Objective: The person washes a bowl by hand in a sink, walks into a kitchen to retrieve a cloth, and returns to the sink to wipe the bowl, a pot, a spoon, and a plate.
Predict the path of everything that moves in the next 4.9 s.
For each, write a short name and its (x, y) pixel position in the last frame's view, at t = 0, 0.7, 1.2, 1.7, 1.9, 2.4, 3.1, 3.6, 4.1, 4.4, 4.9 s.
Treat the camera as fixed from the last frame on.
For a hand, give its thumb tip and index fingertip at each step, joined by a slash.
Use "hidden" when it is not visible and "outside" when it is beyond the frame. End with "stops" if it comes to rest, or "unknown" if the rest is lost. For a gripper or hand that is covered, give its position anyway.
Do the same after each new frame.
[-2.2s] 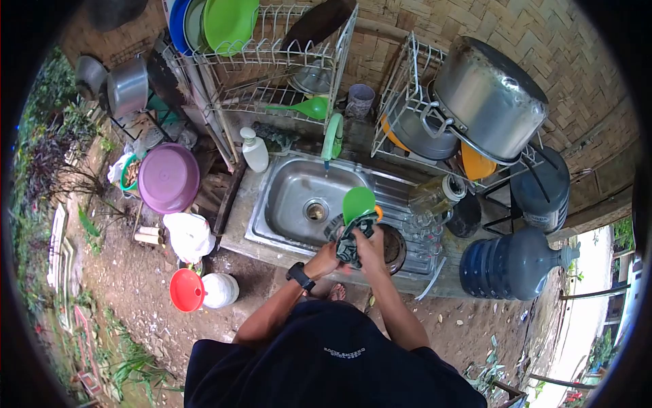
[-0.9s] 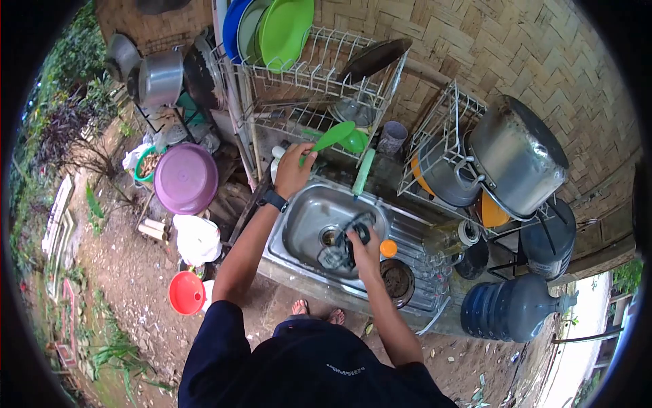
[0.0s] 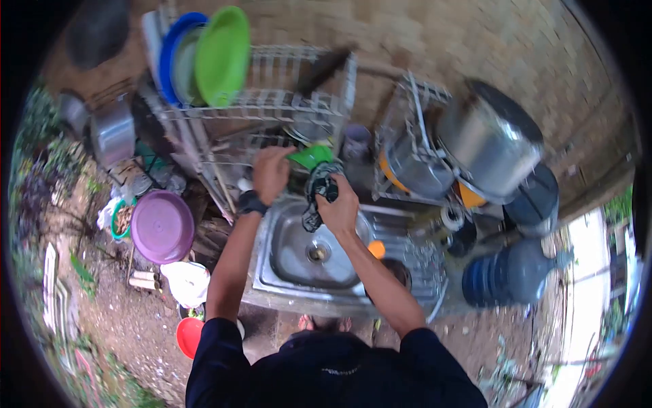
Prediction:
dark checkered cloth: (320, 191) (397, 292) (414, 285) (392, 273) (384, 278) (374, 268) (353, 281) (353, 269) (375, 261) (376, 277) (360, 286)
brown glass plate: (391, 277) (388, 280) (397, 280) (378, 276) (375, 290) (362, 298) (361, 286) (357, 287) (336, 269) (344, 275) (343, 280)
left hand: (285, 164)/(293, 154) (370, 280)/(364, 275) (378, 276)/(382, 277) (355, 268)/(361, 283) (357, 270)/(359, 287) (338, 282)/(336, 304) (324, 276)/(333, 296) (312, 269)/(327, 286) (292, 274)/(310, 263) (299, 277)/(318, 270) (299, 279)/(321, 278)
right hand: (321, 195)/(334, 178) (401, 290)/(413, 281) (420, 279)/(431, 271) (395, 277)/(395, 267) (377, 255)/(373, 242) (371, 254)/(376, 255) (351, 271)/(360, 257) (345, 273)/(349, 260) (357, 294)/(359, 280) (376, 286)/(379, 274) (350, 301)/(355, 291)

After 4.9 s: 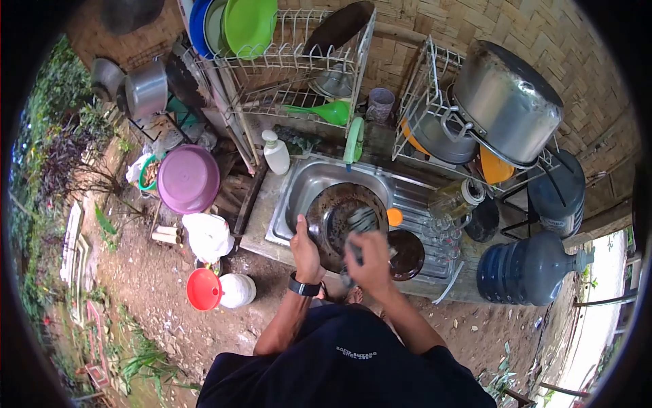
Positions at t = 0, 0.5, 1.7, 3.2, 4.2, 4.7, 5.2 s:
dark checkered cloth: (360, 233) (365, 219) (359, 214) (341, 221) (327, 259) (308, 263) (377, 290)
brown glass plate: (344, 225) (338, 221) (336, 230) (321, 235) (323, 232) (338, 234) (317, 244)
left hand: (299, 216)/(322, 219) (294, 207)/(316, 205) (307, 223)/(316, 217) (280, 223)/(293, 239) (284, 221)/(294, 221) (295, 228)/(305, 224) (278, 222)/(290, 219)
right hand: (348, 248)/(354, 237) (341, 258)/(345, 243) (348, 241)/(348, 213) (346, 234)/(341, 206) (343, 270)/(327, 249) (313, 270)/(304, 249) (353, 249)/(357, 232)

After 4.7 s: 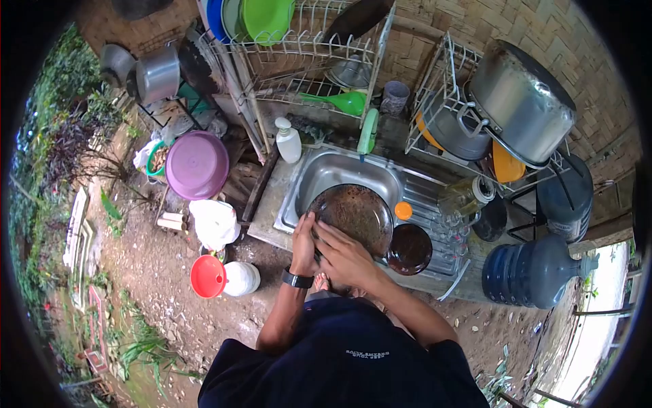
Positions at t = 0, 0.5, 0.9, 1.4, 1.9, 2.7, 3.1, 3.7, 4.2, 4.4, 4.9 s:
dark checkered cloth: (320, 251) (387, 282) (351, 263) (370, 226) (339, 214) (226, 110) (240, 84) (258, 80) (336, 62) (335, 66) (285, 77)
brown glass plate: (350, 223) (332, 231) (324, 216) (316, 170) (308, 121) outside outside (285, 1) (280, 7) stops
brown glass plate: (359, 19) (359, 19) (359, 19) (359, 19) (359, 19) (359, 19) (359, 19) (359, 19) (371, 6) outside outside
left hand: (307, 215)/(316, 213) (290, 208)/(303, 206) (271, 205)/(282, 200) (260, 172)/(268, 153) (241, 120)/(241, 103) (233, 27)/(235, 9) (250, 16)/(255, 5) (259, 16)/(262, 8) (326, 9)/(333, 12) (322, 2)/(331, 2) (265, 18)/(278, 10)
right hand: (324, 258)/(316, 237) (365, 239)/(369, 223) (345, 239)/(337, 214) (367, 184)/(376, 156) (332, 163)/(338, 155) (230, 35)/(246, 12) (250, 18)/(266, 6) (268, 12)/(284, 7) (336, 3)/(353, 10) outside/(347, 4) (282, 7)/(291, 8)

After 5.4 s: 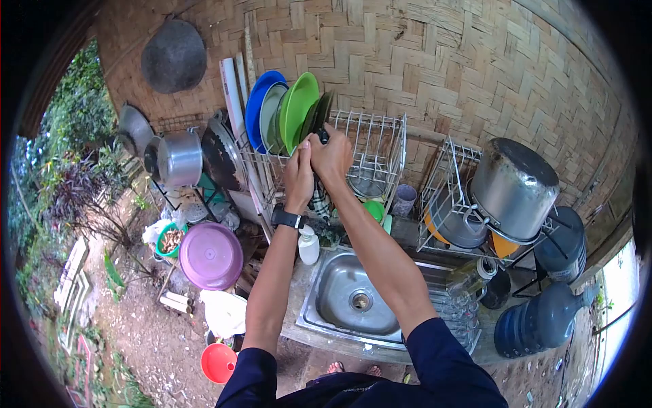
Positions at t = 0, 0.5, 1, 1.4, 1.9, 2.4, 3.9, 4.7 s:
dark checkered cloth: (320, 197) (337, 233) (419, 353) (430, 350) (429, 297) (421, 290) (417, 302) (418, 323)
brown glass plate: (405, 340) (405, 340) (405, 340) (454, 320) (463, 307) (444, 312) (419, 314) (408, 333)
left hand: (304, 143)/(312, 138) (330, 189)/(333, 176) (413, 333)/(408, 326) (409, 322)/(405, 327) (411, 305)/(410, 313) (386, 297)/(391, 312) (361, 302)/(371, 319) (363, 320)/(368, 309)
right hand: (316, 136)/(322, 126) (337, 176)/(347, 166) (429, 345)/(437, 340) (437, 339)/(444, 334) (419, 310)/(423, 300) (399, 313)/(399, 296) (378, 334)/(376, 314) (414, 319)/(415, 322)

